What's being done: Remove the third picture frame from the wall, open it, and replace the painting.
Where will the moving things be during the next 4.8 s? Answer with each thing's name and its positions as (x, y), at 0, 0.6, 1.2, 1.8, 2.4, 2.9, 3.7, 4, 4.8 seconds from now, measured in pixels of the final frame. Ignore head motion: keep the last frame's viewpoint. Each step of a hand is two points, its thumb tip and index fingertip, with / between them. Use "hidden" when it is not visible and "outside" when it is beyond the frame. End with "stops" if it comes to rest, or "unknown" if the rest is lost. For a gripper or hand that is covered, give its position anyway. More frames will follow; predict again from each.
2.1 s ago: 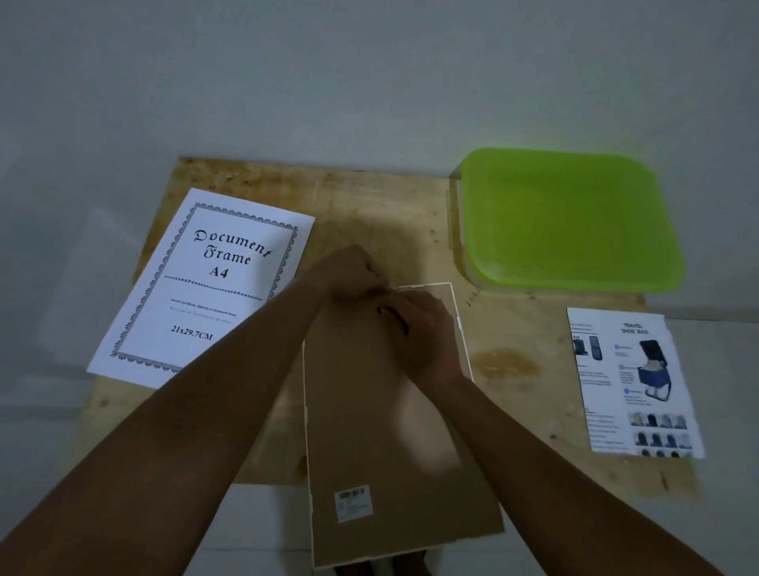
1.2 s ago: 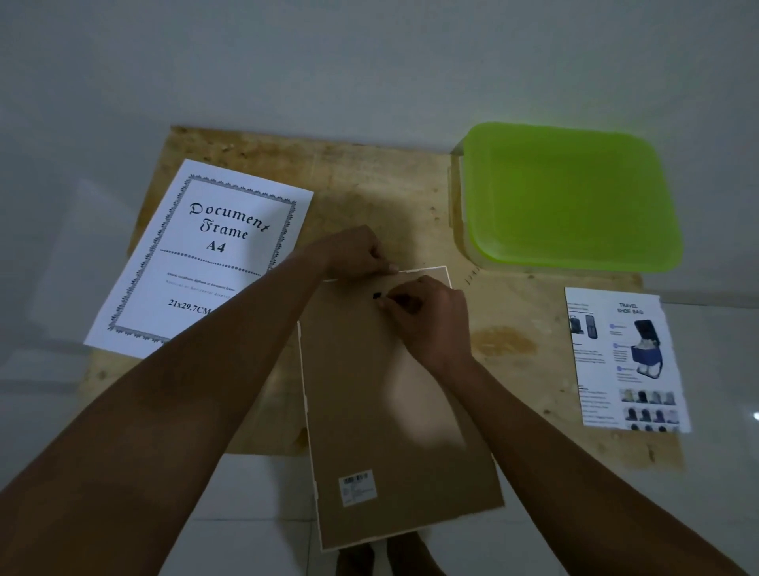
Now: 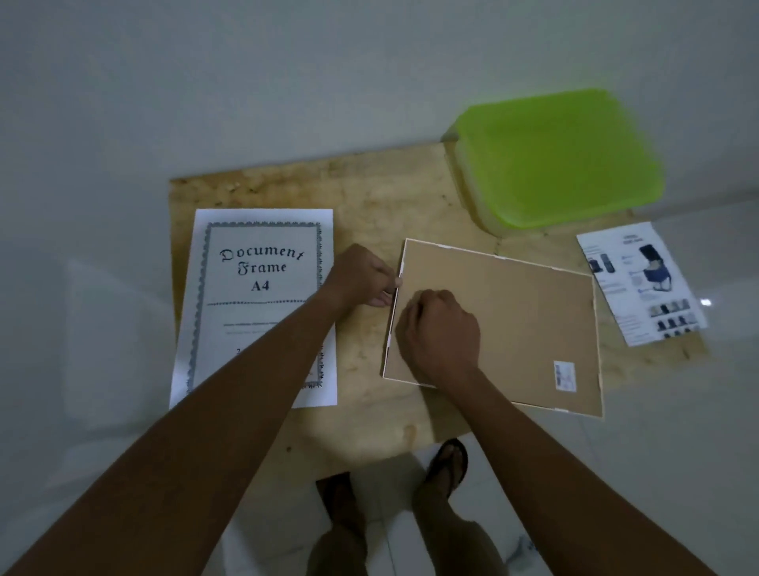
white picture frame: (493, 325) (495, 325) (498, 324) (496, 322) (495, 317) (493, 307) (486, 305) (480, 300) (469, 300)
brown backing board: (496, 325) (498, 325) (501, 324) (499, 322) (505, 312) (503, 305) (486, 312) (480, 304) (470, 302)
left hand: (399, 287)/(393, 287) (396, 284)/(394, 285) (392, 286)/(387, 289) (388, 322)/(391, 314) (370, 341)/(389, 331) (427, 348)/(397, 335) (405, 317)/(377, 290) (407, 300)/(374, 271) (390, 302)/(373, 274)
right hand: (415, 304)/(418, 317) (421, 305)/(423, 320) (421, 305)/(422, 319) (423, 300)/(423, 320) (421, 294)/(435, 309) (435, 306)/(451, 304) (420, 283)/(424, 266) (401, 235)/(422, 243) (415, 230)/(431, 242)

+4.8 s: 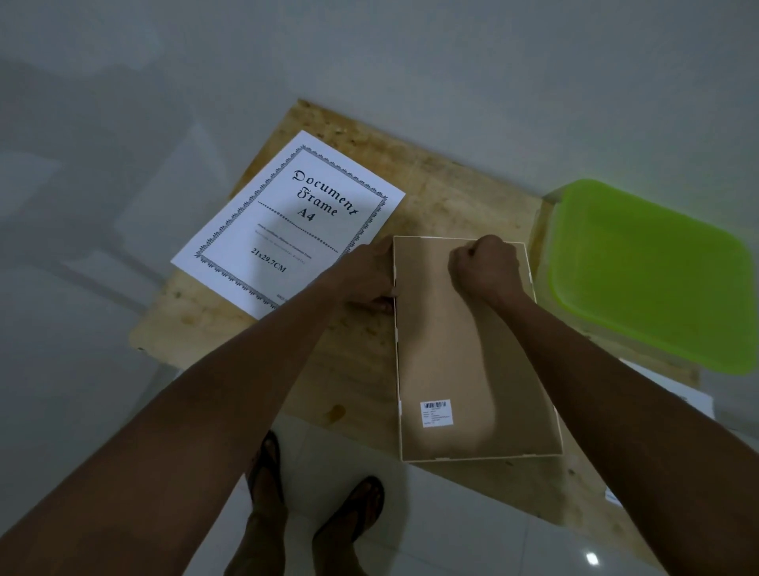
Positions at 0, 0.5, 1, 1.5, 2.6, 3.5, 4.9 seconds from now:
left hand: (398, 294)/(401, 264) (381, 291)/(392, 245) (383, 294)/(390, 259) (403, 300)/(381, 239) (404, 294)/(381, 236) (402, 396)/(401, 394) (399, 387)/(394, 385)
right hand: (463, 251)/(470, 270) (471, 255)/(475, 279) (474, 253)/(476, 277) (408, 307)/(443, 309) (388, 316)/(432, 323) (399, 341)/(425, 335) (427, 337)/(404, 314)

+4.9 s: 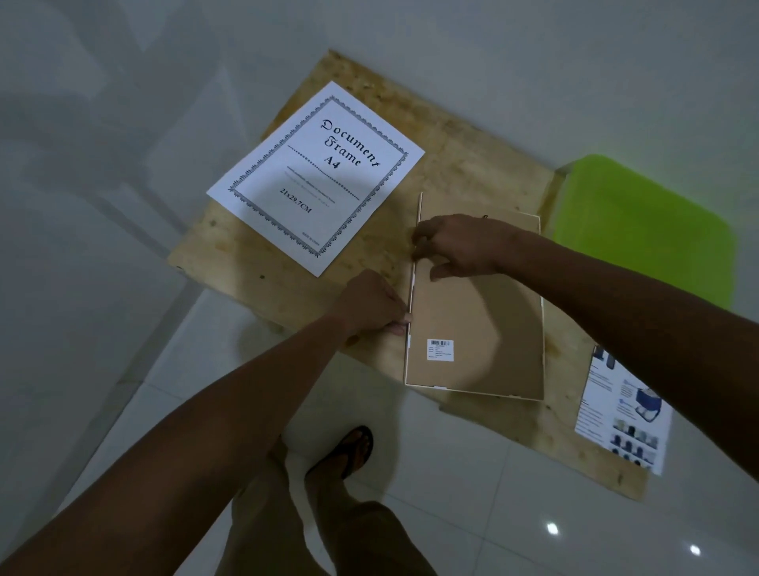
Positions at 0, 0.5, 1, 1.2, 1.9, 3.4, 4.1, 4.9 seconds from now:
white picture frame: (478, 297) (477, 296) (479, 297) (480, 296) (480, 297) (481, 297) (471, 307) (449, 298)
brown backing board: (478, 299) (477, 299) (479, 304) (479, 303) (479, 308) (475, 306) (459, 289) (442, 270)
printed specification sheet: hidden hidden hidden hidden hidden (468, 387) (545, 281) (477, 287)
left hand: (408, 322)/(404, 320) (407, 318)/(401, 321) (405, 321)/(399, 324) (404, 316)/(399, 324) (410, 316)/(396, 319) (400, 315)/(401, 311) (405, 299)/(408, 302) (368, 278)/(368, 280)
right hand: (436, 280)/(417, 260) (457, 302)/(423, 268) (436, 333)/(418, 286) (435, 330)/(418, 288) (437, 335)/(420, 285) (431, 339)/(419, 292) (497, 318)/(525, 316) (486, 323)/(493, 320)

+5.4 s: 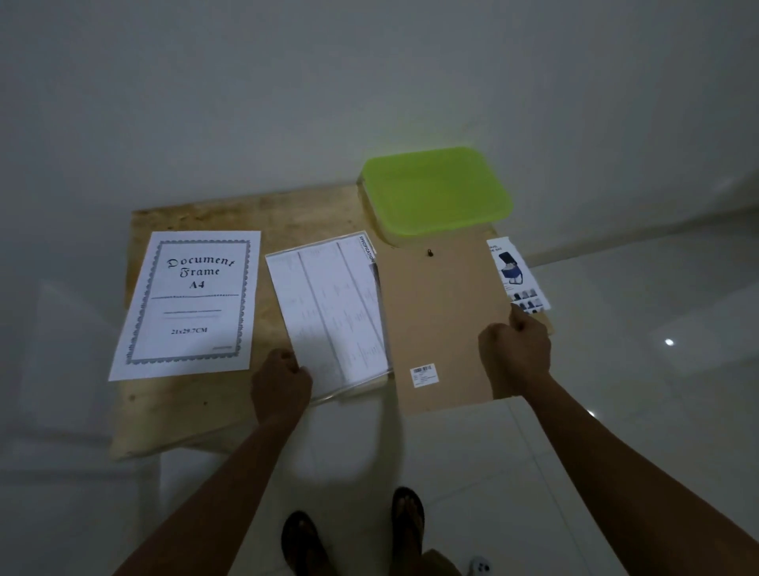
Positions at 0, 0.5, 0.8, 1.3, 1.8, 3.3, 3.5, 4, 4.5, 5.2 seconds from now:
white picture frame: (334, 311) (316, 324) (305, 331) (303, 338) (298, 337) (278, 331) stops
brown backing board: (445, 318) (427, 317) (432, 315) (416, 315) (420, 311) stops
printed specification sheet: (333, 311) (316, 324) (305, 331) (303, 338) (294, 336) (277, 331) stops
left hand: (305, 370)/(297, 361) (260, 386)/(254, 374) (249, 397)/(240, 385) (244, 406)/(238, 392) (157, 360)/(128, 355) (227, 384)/(225, 388) (228, 382)/(225, 387) (224, 383)/(226, 386) (224, 387)/(226, 386) (222, 390)/(226, 384)
right hand: (496, 331)/(500, 322) (477, 318)/(475, 316) (479, 319)/(478, 319) (440, 328)/(456, 324) (274, 342)/(290, 309) (226, 424)/(250, 401) (226, 423)/(254, 382) (227, 438)/(249, 400) (240, 362)/(255, 373) (223, 363)/(248, 352)

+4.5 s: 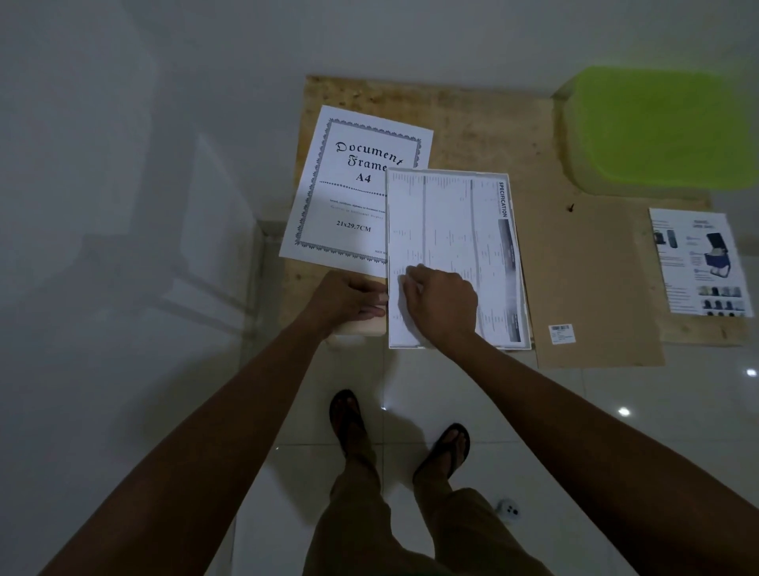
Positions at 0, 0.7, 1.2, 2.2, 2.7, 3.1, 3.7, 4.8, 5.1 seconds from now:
printed specification sheet: (453, 255) (450, 254) (448, 258) (450, 256) (464, 260) (464, 257) (456, 259) (480, 255) (496, 251)
right hand: (408, 275)/(415, 291) (391, 272)/(409, 266) (486, 272)/(513, 263) (521, 266)/(521, 261) (537, 265)/(534, 272) (540, 271)/(531, 278) (532, 268)/(524, 271) (562, 262)/(548, 262) (583, 264)/(566, 266)

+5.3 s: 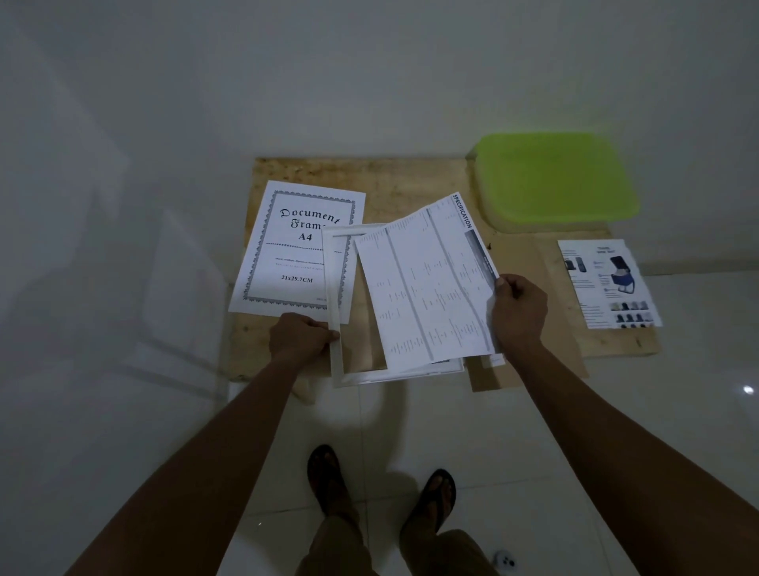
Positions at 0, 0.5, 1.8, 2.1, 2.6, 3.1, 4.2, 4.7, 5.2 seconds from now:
printed specification sheet: (429, 285) (450, 257) (464, 263) (461, 271) (639, 235) (694, 281) (660, 293) (662, 299) (640, 296)
left hand: (339, 333)/(327, 335) (338, 333)/(326, 335) (347, 347)/(339, 300) (346, 339)/(337, 301) (442, 323)/(439, 299) (545, 356)/(529, 311) (539, 359)/(521, 305) (535, 348)/(519, 301) (415, 322)/(402, 301)
right hand: (506, 285)/(492, 287) (531, 274)/(516, 272) (503, 273)/(505, 273) (500, 274)/(502, 273) (673, 269)/(673, 253) (646, 324)/(654, 307) (584, 328)/(586, 308) (576, 325)/(584, 300) (467, 314)/(469, 293)

